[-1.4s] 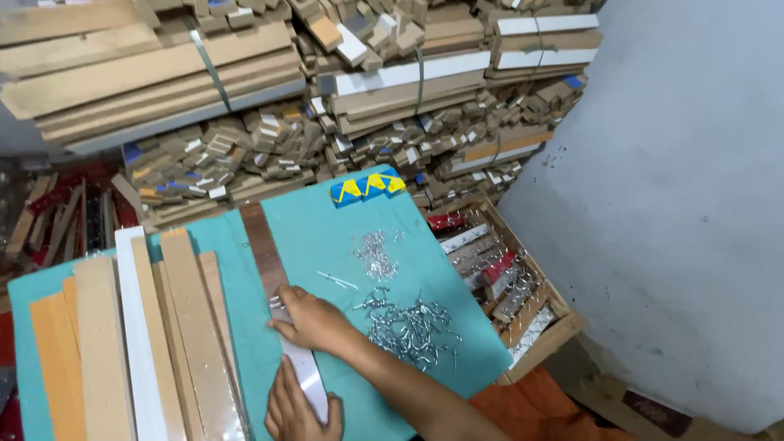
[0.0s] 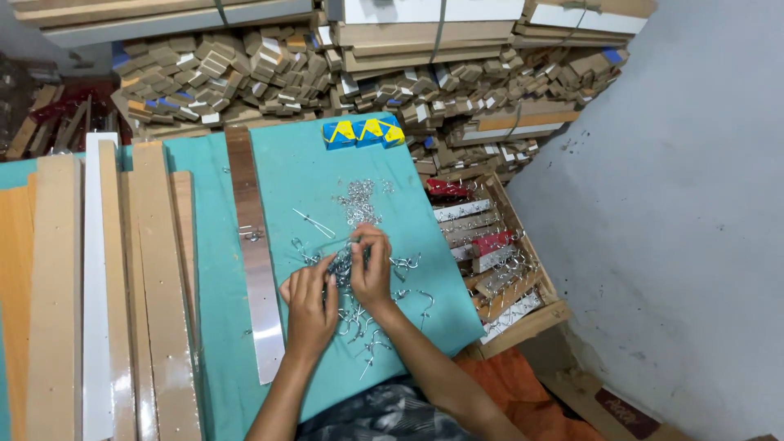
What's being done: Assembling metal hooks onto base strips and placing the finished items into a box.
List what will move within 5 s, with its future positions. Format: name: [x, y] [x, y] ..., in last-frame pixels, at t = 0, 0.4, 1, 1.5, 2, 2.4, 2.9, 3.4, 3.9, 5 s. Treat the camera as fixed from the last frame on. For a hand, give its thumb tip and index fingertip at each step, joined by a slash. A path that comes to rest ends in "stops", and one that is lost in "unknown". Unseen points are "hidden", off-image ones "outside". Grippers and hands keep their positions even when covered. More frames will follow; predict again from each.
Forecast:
metal hook: hidden [334, 266] [294, 185] [250, 166] [244, 168] [236, 160] [239, 170] stops
metal hook: hidden hidden hidden hidden hidden hidden hidden [301, 232] [289, 280] [276, 288]
left hand: [330, 275]/[333, 254] [316, 272]/[324, 277] [289, 270]/[276, 241] [278, 284]/[263, 241] [275, 282]/[260, 240] [275, 283]/[260, 241] [279, 285]/[263, 243] [263, 278]/[238, 246] [193, 286]/[197, 254] [201, 283]/[212, 255]
right hand: [354, 241]/[356, 249] [340, 254]/[344, 232] [284, 195]/[285, 192] [257, 172]/[261, 168] [257, 178]/[261, 173] [252, 176]/[252, 170] [251, 183]/[255, 177] [300, 242]/[298, 229] [298, 264]/[291, 256] [283, 285]/[275, 282]

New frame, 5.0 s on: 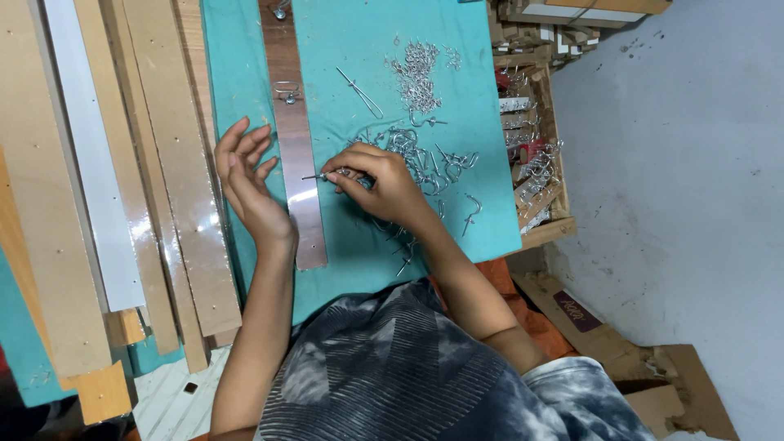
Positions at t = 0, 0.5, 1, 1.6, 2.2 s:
metal hook: [322, 176] [322, 176] [308, 175] [295, 170] [305, 179]
right hand: [329, 174]/[323, 170] [328, 175]/[321, 171] [316, 175]/[307, 169] [308, 172]/[302, 171] [312, 190]/[312, 176]

